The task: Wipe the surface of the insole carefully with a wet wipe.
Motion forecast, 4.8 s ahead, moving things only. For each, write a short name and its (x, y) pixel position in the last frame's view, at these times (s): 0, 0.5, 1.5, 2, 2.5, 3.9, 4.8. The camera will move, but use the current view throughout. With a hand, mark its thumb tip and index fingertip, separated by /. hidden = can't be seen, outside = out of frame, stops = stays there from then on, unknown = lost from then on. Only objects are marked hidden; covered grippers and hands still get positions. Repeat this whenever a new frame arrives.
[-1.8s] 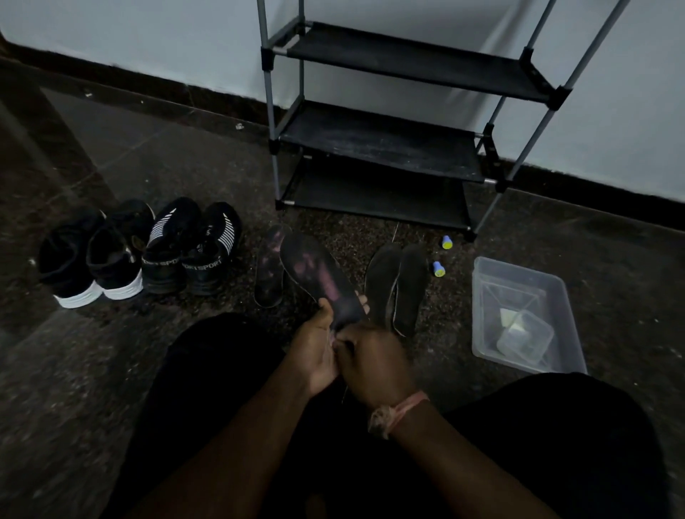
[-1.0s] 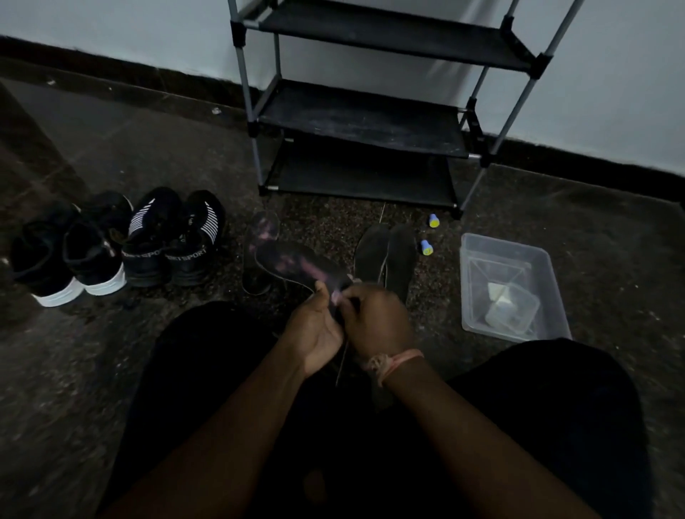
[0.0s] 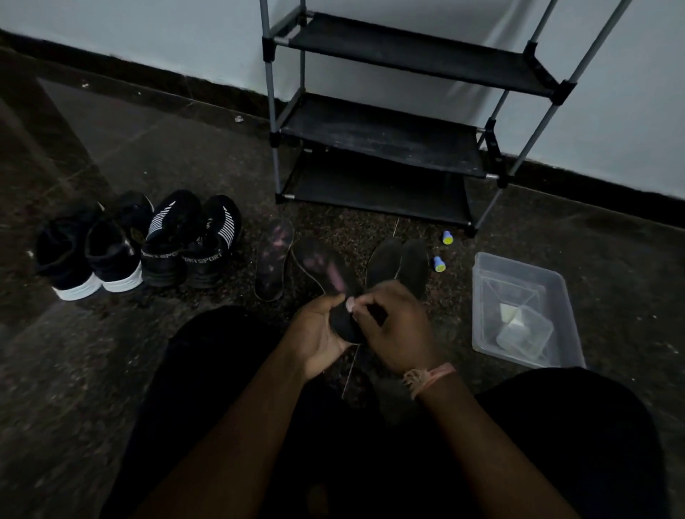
black insole with pink marks: (333, 287) (344, 301) (338, 292) (339, 281) (354, 278) (348, 278) (368, 246)
pink wet wipe: (351, 304) (343, 324) (366, 301) (344, 322) (344, 311) (341, 318) (364, 270)
left hand: (342, 299)/(369, 297) (336, 291)/(368, 300) (335, 298)/(370, 304) (334, 288)/(370, 296) (339, 293)/(368, 298) (333, 288)/(365, 294) (346, 247)/(379, 260)
right hand: (357, 304)/(359, 308) (346, 325)/(345, 328) (370, 300)/(369, 306) (351, 307)/(349, 303) (345, 313)/(342, 308) (344, 321)/(335, 315) (371, 269)/(371, 270)

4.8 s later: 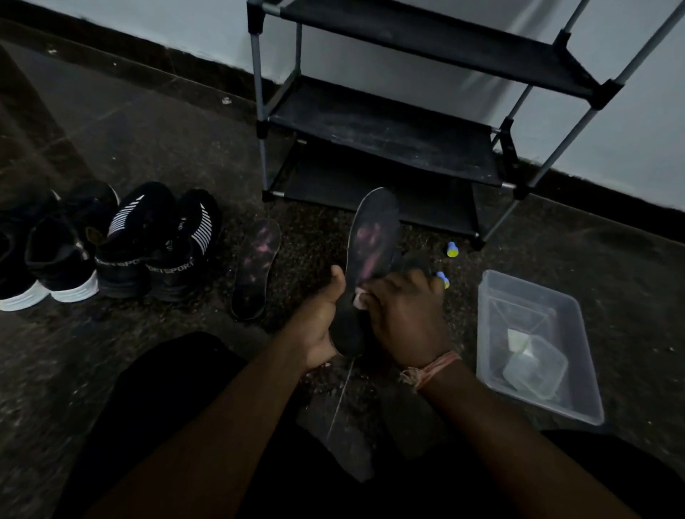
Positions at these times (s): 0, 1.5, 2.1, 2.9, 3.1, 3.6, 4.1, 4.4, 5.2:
black insole with pink marks: (365, 268) (356, 273) (356, 271) (340, 276) (342, 275) (357, 275) (341, 279) (344, 278) (354, 286)
pink wet wipe: (360, 297) hidden hidden (355, 286) (343, 301) (356, 284) (337, 293) (339, 292) hidden
left hand: (339, 268)/(378, 284) (344, 281)/(378, 288) (344, 281)/(375, 288) (338, 267)/(369, 268) (328, 254)/(366, 272) (330, 263)/(380, 283) (323, 266)/(375, 283) (326, 267)/(374, 283) (337, 274)/(378, 287)
right hand: (367, 298)/(368, 296) (350, 303)/(353, 314) (355, 298)/(360, 307) (364, 286)/(363, 275) (351, 296)/(342, 293) (366, 285)/(362, 286) (344, 297)/(344, 299) (348, 297)/(346, 299) (370, 287)/(363, 292)

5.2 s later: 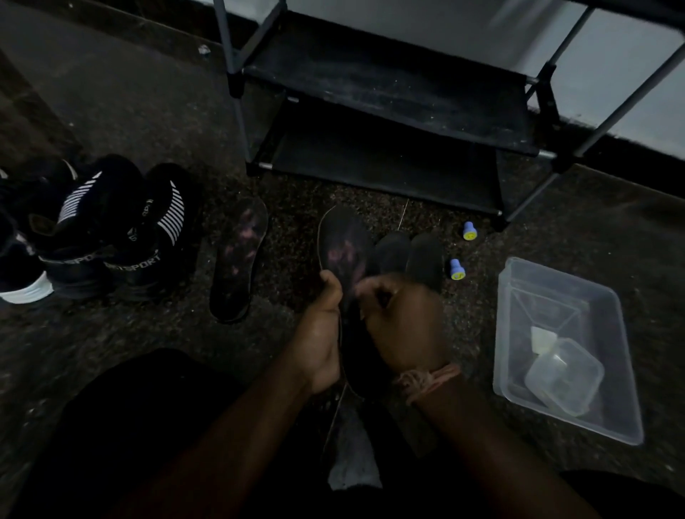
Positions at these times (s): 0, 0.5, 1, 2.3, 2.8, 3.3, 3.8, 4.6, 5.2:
black insole with pink marks: (351, 287) (352, 279) (350, 288) (372, 299) (347, 278) (349, 283) (357, 294) (335, 297) (337, 291)
pink wet wipe: hidden hidden hidden hidden (355, 291) (349, 306) (368, 293) (366, 278) (362, 280)
left hand: (330, 273)/(380, 286) (326, 273)/(378, 285) (327, 273)/(380, 282) (344, 276)/(389, 283) (338, 263)/(377, 271) (322, 258)/(372, 279) (328, 268)/(382, 278) (353, 275)/(362, 272) (358, 279)/(365, 274)
right hand: (369, 291)/(361, 298) (363, 303)/(354, 309) (373, 291)/(366, 300) (399, 279)/(390, 286) (360, 296)/(350, 283) (359, 304)/(348, 292) (378, 291)/(369, 291) (407, 273)/(393, 275) (374, 275)/(369, 296)

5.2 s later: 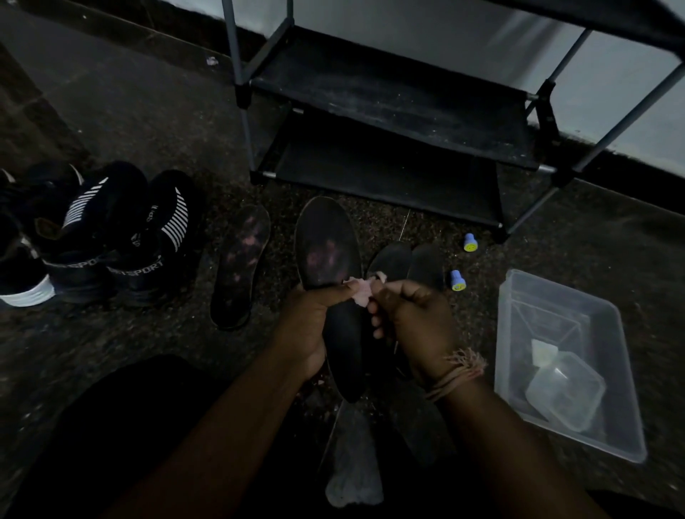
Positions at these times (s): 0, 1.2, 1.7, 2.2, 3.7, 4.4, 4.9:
black insole with pink marks: (338, 300) (334, 315) (330, 296) (342, 294) (329, 279) (343, 280) (373, 293)
pink wet wipe: (364, 289) (412, 283) (328, 285) (347, 262) (328, 278) (331, 284) (387, 250)
left hand: (360, 288)/(367, 284) (337, 301)/(358, 294) (304, 252)/(344, 267) (317, 270)/(363, 279) (309, 271)/(344, 279) (318, 258)/(353, 270) (366, 297)/(387, 287)
right hand: (376, 285)/(371, 305) (418, 267)/(415, 272) (311, 327)/(311, 289) (339, 300)/(354, 258) (319, 334)/(314, 293) (317, 328)/(309, 298) (378, 283)/(376, 251)

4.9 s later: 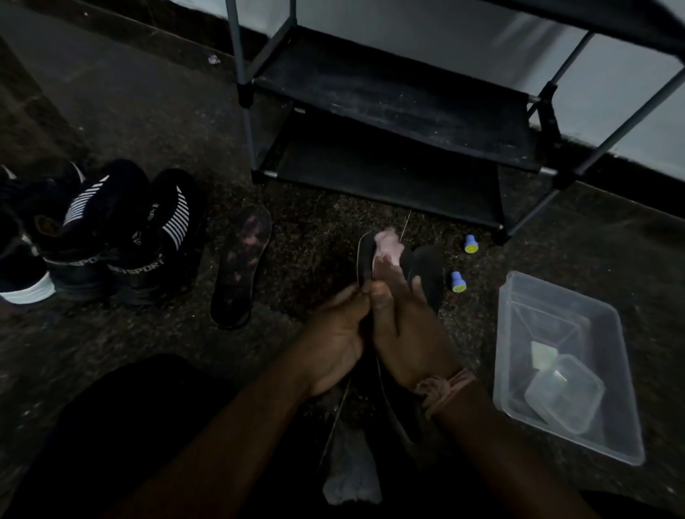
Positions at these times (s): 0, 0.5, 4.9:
black insole with pink marks: (375, 294) (352, 277) hidden
pink wet wipe: (389, 251) (357, 266) hidden
left hand: (367, 298)/(388, 288) (324, 266)/(371, 273) unknown
right hand: (379, 284)/(377, 251) (339, 321)/(336, 277) unknown

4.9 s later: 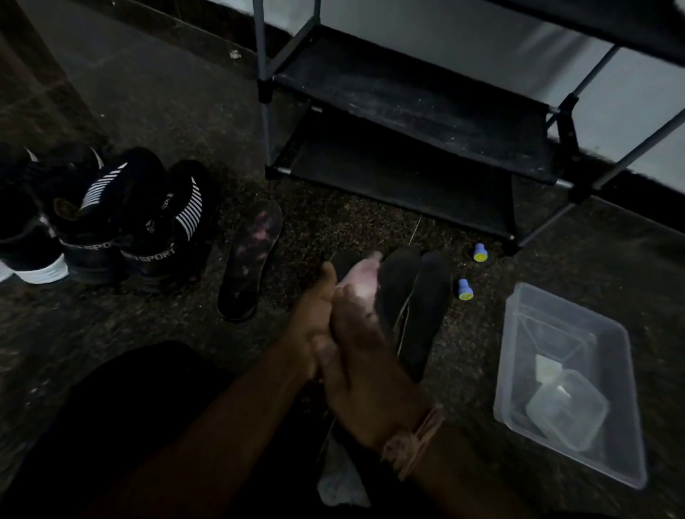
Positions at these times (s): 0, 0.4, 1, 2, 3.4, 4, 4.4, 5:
black insole with pink marks: hidden hidden (372, 288) (374, 345) (335, 298) (341, 294) (340, 290) (343, 302)
pink wet wipe: hidden hidden (394, 264) (408, 242) (319, 339) (357, 384) (355, 367) (371, 364)
black insole with pink marks: (249, 260) (249, 260) (249, 260) (249, 260) (249, 260) (249, 260) (249, 260) (267, 266)

